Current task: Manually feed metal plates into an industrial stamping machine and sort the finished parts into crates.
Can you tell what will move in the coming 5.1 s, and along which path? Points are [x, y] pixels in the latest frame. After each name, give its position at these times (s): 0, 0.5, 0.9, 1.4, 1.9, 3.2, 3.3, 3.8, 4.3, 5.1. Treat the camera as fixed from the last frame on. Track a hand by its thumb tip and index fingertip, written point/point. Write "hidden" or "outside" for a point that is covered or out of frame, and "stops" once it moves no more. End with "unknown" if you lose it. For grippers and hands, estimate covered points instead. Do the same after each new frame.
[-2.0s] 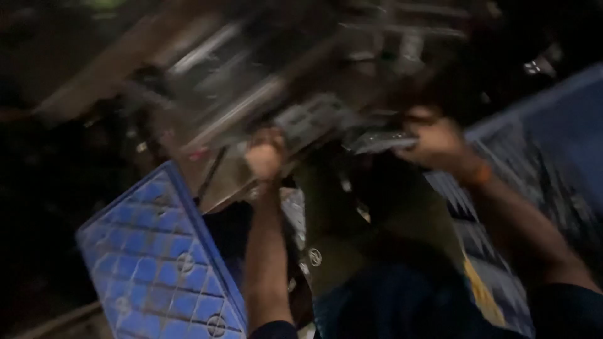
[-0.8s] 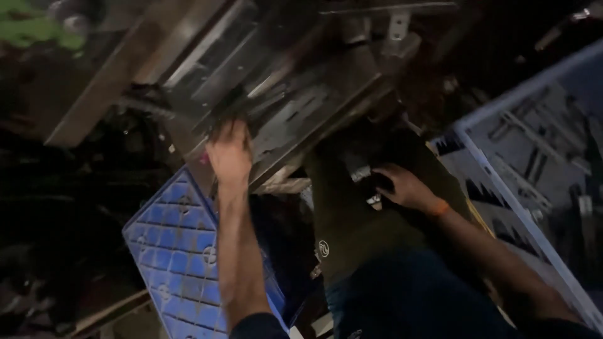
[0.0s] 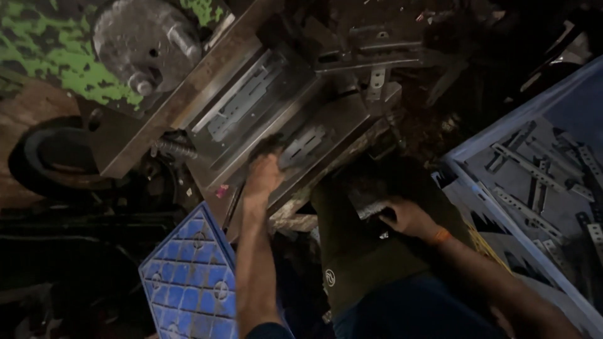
perforated metal plate: [241, 102] [241, 102] [241, 102] [235, 133] [419, 174] [272, 162] [253, 156] [387, 124] [404, 192] [345, 141]
perforated metal plate: [304, 147] [305, 150] [302, 154] [296, 168] [247, 102] [242, 127] [237, 123] [369, 133] [415, 192] hidden
perforated metal plate: hidden hidden hidden hidden [298, 157] [302, 172] [298, 170] [248, 128] [244, 116] [241, 134]
left hand: [279, 160]/[274, 151] [275, 173]/[280, 157] [283, 184]/[282, 170] [286, 188]/[288, 188] [247, 121]/[249, 111] [287, 184]/[289, 175] [285, 185]/[288, 171] [247, 158]/[242, 142] [267, 143]/[260, 135] [270, 179]/[271, 165]
right hand: [380, 220]/[378, 205] [383, 213]/[381, 199] [324, 144]/[323, 130] [248, 145]/[238, 115] [412, 169]/[408, 170] [284, 149]/[266, 137] [262, 141]/[244, 134] [372, 140]/[368, 131] [409, 181]/[400, 183] [344, 149]/[348, 137]

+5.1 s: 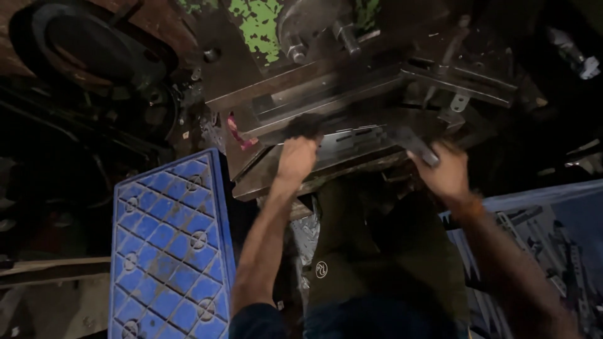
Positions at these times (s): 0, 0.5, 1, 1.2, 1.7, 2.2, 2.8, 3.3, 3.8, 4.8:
perforated metal plate: [413, 144] [315, 107] [449, 175] [444, 216] [422, 210] [379, 143] [323, 131] outside hidden hidden
perforated metal plate: [306, 94] [312, 79] hidden hidden hidden hidden hidden hidden hidden hidden
perforated metal plate: [344, 141] [339, 151] [309, 69] [320, 61] [317, 79] [317, 79] [323, 120] hidden hidden hidden
left hand: [314, 151]/[320, 137] [323, 162]/[321, 166] [298, 89]/[300, 76] [308, 83]/[312, 81] [335, 139]/[323, 131] [331, 144]/[324, 144] [330, 150]/[324, 148] [333, 136]/[323, 148] [333, 158]/[327, 136] [316, 151]/[319, 149]
right hand: [411, 151]/[421, 141] [331, 110]/[327, 94] [442, 181]/[434, 169] [456, 212]/[439, 201] [424, 207]/[413, 204] [394, 149]/[406, 134] [346, 136]/[344, 119] outside [459, 216]/[480, 209] [397, 216]/[405, 205]

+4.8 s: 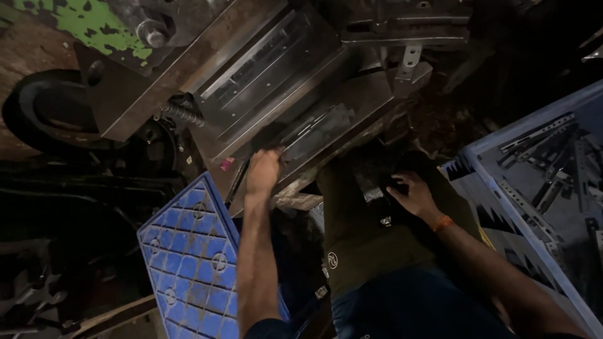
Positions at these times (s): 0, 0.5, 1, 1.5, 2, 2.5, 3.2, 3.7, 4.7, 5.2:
perforated metal plate: [303, 134] [254, 67] [249, 74] [249, 74] [249, 74] [247, 120] [429, 175] [429, 149] [317, 114] [418, 177]
perforated metal plate: hidden hidden hidden hidden [313, 129] [313, 149] [253, 69] [256, 93] [377, 153] [430, 179]
perforated metal plate: hidden hidden hidden hidden hidden hidden [304, 134] [309, 130] [277, 126] [259, 75]
left hand: [278, 155]/[283, 152] [250, 99]/[250, 97] [289, 119]/[275, 107] [274, 126]/[266, 106] [292, 149]/[293, 149] [293, 164]/[297, 154] [279, 94]/[268, 79] [283, 160]/[289, 145] [270, 149]/[268, 135] [273, 98]/[268, 91]
right hand: [389, 190]/[394, 176] [388, 188]/[393, 173] [377, 181]/[378, 172] [356, 189]/[359, 179] [324, 110]/[325, 96] [282, 120]/[281, 102] [419, 168]/[415, 172] [415, 149]/[417, 149] [341, 128]/[338, 108] [424, 172]/[410, 172]

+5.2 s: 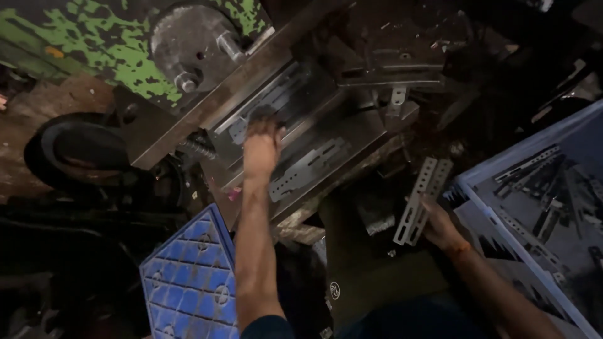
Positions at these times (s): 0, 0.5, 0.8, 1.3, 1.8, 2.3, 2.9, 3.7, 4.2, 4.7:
perforated metal plate: [417, 201] [417, 193] [363, 141] [245, 149] [406, 157] [420, 200] [379, 156] [274, 173] outside hidden
perforated metal plate: [309, 168] [311, 154] [310, 154] [309, 169] [258, 112] [258, 123] [258, 123] [286, 161] hidden hidden
perforated metal plate: hidden hidden hidden hidden hidden hidden hidden hidden [321, 154] [305, 167]
left hand: [280, 130]/[275, 124] [296, 177]/[292, 170] [288, 176]/[291, 172] [299, 185]/[299, 187] [258, 134]/[255, 121] [301, 157]/[296, 156] [304, 168]/[295, 164] [301, 172]/[297, 171] [300, 168]/[295, 166] [287, 191]/[279, 177]
right hand: [424, 195]/[411, 195] [416, 193]/[411, 184] [372, 148]/[380, 135] [281, 137]/[273, 126] [402, 172]/[401, 151] [422, 202]/[409, 195] [378, 171]/[389, 165] [318, 167]/[307, 152] outside [413, 231]/[417, 215]

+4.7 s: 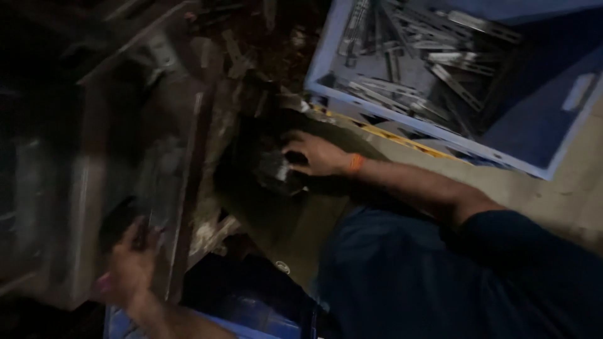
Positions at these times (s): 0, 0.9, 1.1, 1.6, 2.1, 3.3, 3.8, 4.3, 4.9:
perforated metal plate: [153, 193] [2, 192] [4, 210] [4, 210] [4, 210] [282, 137] [271, 122] [124, 197] [144, 158]
perforated metal plate: hidden [106, 234] [106, 234] [137, 196] [126, 216] outside [3, 220] [3, 220] [205, 154]
perforated metal plate: hidden hidden hidden hidden hidden [133, 215] [132, 184] [156, 200] [91, 225]
left hand: [157, 232]/[135, 225] [41, 209]/[17, 203] [119, 204]/[97, 198] [145, 239]/[132, 216] [137, 238]/[137, 234] [58, 213]/[36, 206] [145, 225]/[131, 218] [152, 220]/[153, 221] [115, 246]/[96, 234]
right hand: [291, 168]/[284, 151] [274, 171]/[269, 159] [275, 178]/[267, 166] [272, 176]/[266, 165] [141, 182]/[127, 169] [269, 132]/[272, 140] [251, 120]/[263, 128] [121, 186]/[91, 184] [159, 172]/[142, 160]

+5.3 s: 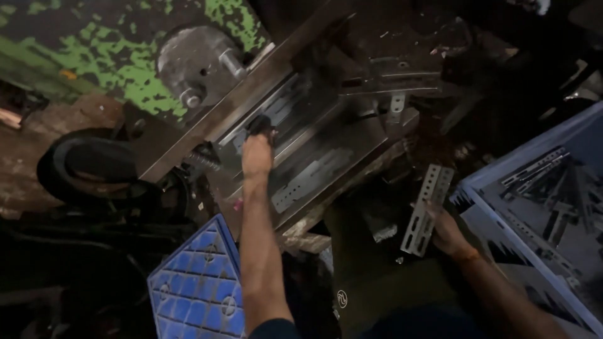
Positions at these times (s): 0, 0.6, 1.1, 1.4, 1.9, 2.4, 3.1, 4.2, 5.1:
perforated metal plate: [422, 209] [425, 195] [305, 159] [273, 153] [433, 192] [417, 217] [358, 153] outside hidden
perforated metal plate: [270, 115] [267, 134] [267, 134] [260, 139] hidden hidden hidden hidden hidden
perforated metal plate: [311, 179] [316, 172] [308, 183] [310, 183] [272, 124] [271, 125] [271, 125] outside hidden
left hand: [271, 133]/[268, 131] [298, 192]/[293, 186] [291, 192]/[293, 201] [300, 199]/[302, 203] [272, 138]/[271, 128] [307, 169]/[301, 168] [300, 178]/[298, 179] [296, 173]/[294, 176] [301, 199]/[288, 182]
right hand: [427, 203]/[419, 201] [415, 201]/[413, 194] [316, 151]/[307, 139] [288, 153]/[280, 144] [426, 198]/[417, 191] [415, 215]/[404, 214] [351, 162]/[356, 142] outside [391, 231]/[394, 218]

